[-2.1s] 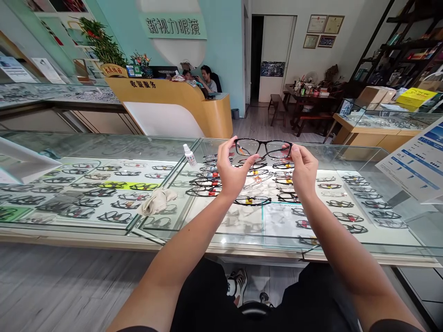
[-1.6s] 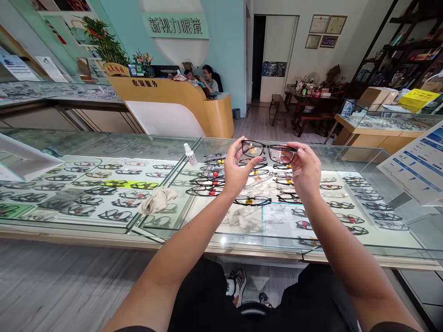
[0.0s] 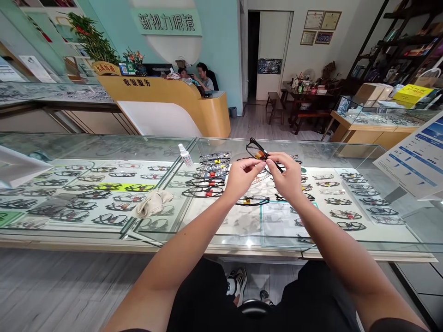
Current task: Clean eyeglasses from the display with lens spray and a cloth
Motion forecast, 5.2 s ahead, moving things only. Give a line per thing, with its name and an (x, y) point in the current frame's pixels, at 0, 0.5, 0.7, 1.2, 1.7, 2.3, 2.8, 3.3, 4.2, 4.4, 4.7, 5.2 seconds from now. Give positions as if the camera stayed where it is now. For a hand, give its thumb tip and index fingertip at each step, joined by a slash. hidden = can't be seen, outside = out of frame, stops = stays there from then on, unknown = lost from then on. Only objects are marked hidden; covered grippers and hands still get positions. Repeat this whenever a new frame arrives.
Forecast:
black-framed eyeglasses: (264, 155) (256, 155) (251, 154) (250, 160) (250, 176) (251, 190) stops
clear pink-framed eyeglasses: hidden hidden hidden hidden hidden (253, 173) (253, 173) (253, 173) (254, 173) (256, 163) (256, 159) (261, 162)
left hand: (267, 163)/(266, 168) (255, 155)/(255, 157) (251, 152)/(250, 157) (252, 158)/(250, 163) (250, 176)/(248, 179) (252, 190)/(250, 190) (246, 176)/(254, 174) (246, 171)/(256, 171) (253, 177)/(252, 179) (254, 165)/(252, 167) (258, 160)/(255, 163) (261, 163)/(257, 166)
right hand: (268, 160)/(264, 162) (268, 162)/(263, 164) (260, 175)/(260, 179) (251, 187)/(249, 185) (279, 168)/(271, 166) (282, 171)/(273, 165) (280, 170)/(272, 165) (280, 170)/(271, 165) (282, 167)/(275, 161) (281, 165)/(280, 154) (275, 167)/(277, 156) (269, 163)/(272, 160)

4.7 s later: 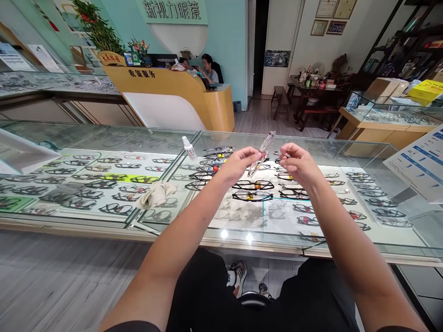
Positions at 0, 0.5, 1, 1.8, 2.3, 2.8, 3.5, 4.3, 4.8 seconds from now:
clear pink-framed eyeglasses: (262, 154) (266, 157) (266, 157) (263, 153) (261, 152) (265, 157) (262, 155) (242, 135) (268, 153)
left hand: (263, 155)/(260, 158) (267, 158)/(262, 161) (266, 158)/(263, 160) (263, 152)/(260, 157) (260, 150)/(257, 155) (265, 157)/(259, 162) (266, 154)/(261, 160) (243, 137)/(241, 143) (268, 157)/(266, 160)
right hand: (281, 163)/(283, 151) (275, 158)/(278, 155) (277, 159)/(275, 159) (270, 161)/(271, 164) (265, 165)/(273, 159) (301, 140)/(285, 154) (274, 158)/(284, 142) (271, 167)/(274, 168) (260, 166)/(258, 159)

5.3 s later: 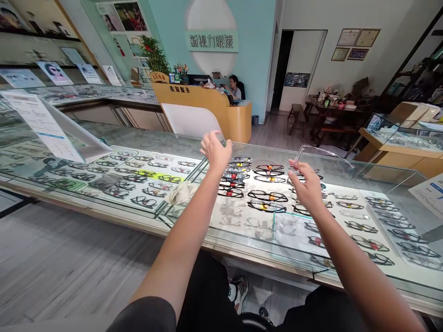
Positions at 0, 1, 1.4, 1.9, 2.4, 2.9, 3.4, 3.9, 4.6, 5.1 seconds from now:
clear pink-framed eyeglasses: (299, 163) (305, 161) (296, 163) (285, 170) (277, 171) (288, 167) (292, 165) (291, 167) (295, 167) (296, 168)
small white spray bottle: (231, 157) (261, 160) (261, 166) (263, 167) (263, 167) (264, 167) (230, 142) (210, 155) stops
beige cleaning cloth: (179, 195) (179, 195) (179, 195) (179, 195) (179, 195) (179, 195) (179, 195) (179, 195) (182, 195) (168, 192)
left hand: (229, 144)/(221, 137) (265, 157)/(264, 154) (256, 146)/(264, 168) (261, 149)/(267, 168) (268, 158)/(268, 171) (272, 162)/(271, 171) (236, 140)/(235, 145) (220, 160)/(214, 156) (179, 199)/(174, 195) (153, 185)/(150, 188)
right hand: (290, 172)/(287, 163) (302, 168)/(292, 162) (296, 170)/(285, 167) (286, 175)/(276, 175) (279, 180)/(269, 183) (289, 171)/(278, 169) (294, 169)/(282, 166) stops

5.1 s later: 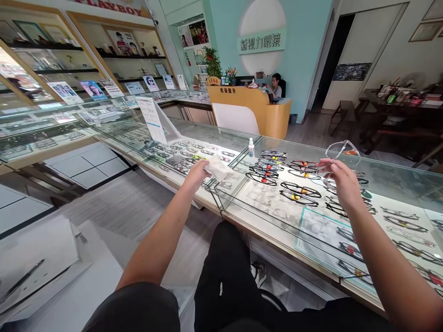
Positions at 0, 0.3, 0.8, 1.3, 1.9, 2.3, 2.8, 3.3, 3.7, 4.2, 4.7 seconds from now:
clear pink-framed eyeglasses: (334, 161) (333, 162) (333, 160) (324, 160) (315, 164) (315, 164) (313, 164) (314, 164) (313, 164) (312, 161) (314, 165)
beige cleaning cloth: (218, 169) (239, 157) (312, 149) (320, 147) (315, 155) (312, 157) (320, 156) (317, 154) (310, 158) (318, 152) (315, 157)
left hand: (211, 161)/(209, 163) (231, 145)/(229, 145) (311, 135)/(300, 140) (317, 153)/(307, 158) (319, 149)/(306, 149) (318, 150)/(314, 161) (319, 151)/(324, 157) (322, 159)/(319, 156) (317, 148)/(311, 158) (319, 158)/(318, 155) (319, 150)/(315, 159)
right hand: (330, 165)/(319, 161) (330, 164)/(319, 161) (333, 161)/(322, 159) (325, 161)/(313, 163) (313, 168)/(303, 171) (314, 169)/(303, 171) (316, 170)/(304, 173) (316, 167)/(303, 172) (315, 167)/(304, 176) (322, 165)/(310, 174) (316, 167)/(304, 176)

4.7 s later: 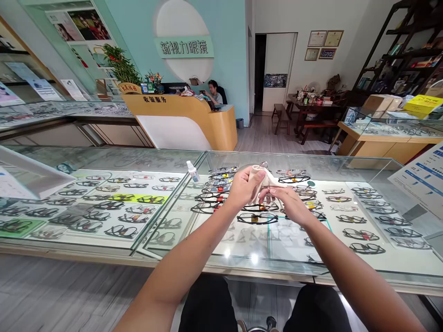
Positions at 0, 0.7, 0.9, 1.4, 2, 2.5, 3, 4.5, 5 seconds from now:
clear pink-framed eyeglasses: (264, 186) (282, 169) (276, 171) (277, 170) (278, 173) (278, 169) (278, 171) (305, 113) (290, 131)
beige cleaning cloth: (262, 181) (272, 193) (271, 195) (273, 193) (272, 196) (276, 190) (269, 188) (269, 138) (248, 135)
left hand: (265, 171)/(264, 178) (273, 177)/(274, 188) (275, 180)/(276, 190) (280, 192)/(281, 191) (276, 181)/(276, 181) (277, 185)/(282, 186) (275, 179)/(275, 179) (267, 115)/(271, 139) (276, 148)/(263, 121)
right hand: (267, 189)/(259, 202) (286, 175)/(272, 176) (280, 179)/(267, 178) (282, 176)/(268, 175) (276, 181)/(263, 176) (280, 174)/(268, 174) (275, 176)/(263, 173) (314, 109)/(295, 117) (301, 126)/(291, 152)

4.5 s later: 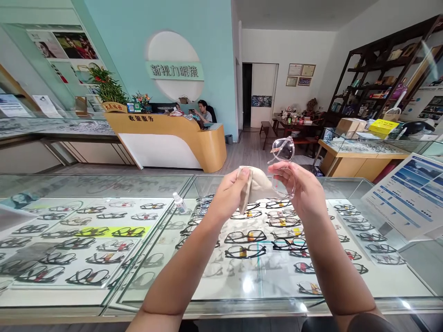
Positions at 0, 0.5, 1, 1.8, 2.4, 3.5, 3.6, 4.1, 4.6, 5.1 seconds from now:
clear pink-framed eyeglasses: (282, 166) (271, 181) (272, 191) (262, 169) (268, 165) (269, 163) (267, 162) stops
beige cleaning cloth: (254, 184) (235, 182) (240, 190) (226, 180) (232, 179) (231, 178) (229, 177) (229, 177) (228, 176) (231, 180)
left hand: (251, 167)/(256, 182) (260, 195)/(248, 169) (268, 207)/(259, 170) (258, 179)/(239, 159) (258, 177)/(243, 154) (257, 175)/(243, 156) (255, 174)/(242, 156) (254, 173)/(241, 154) (254, 173)/(239, 156) (257, 180)/(239, 152)
right hand: (289, 164)/(275, 169) (280, 178)/(272, 200) (281, 189)/(277, 216) (279, 186)/(286, 162) (286, 177)/(291, 157) (288, 175)/(291, 153) (288, 175)/(290, 153) (288, 175)/(290, 151) (287, 176)/(288, 153) (284, 177)/(287, 153)

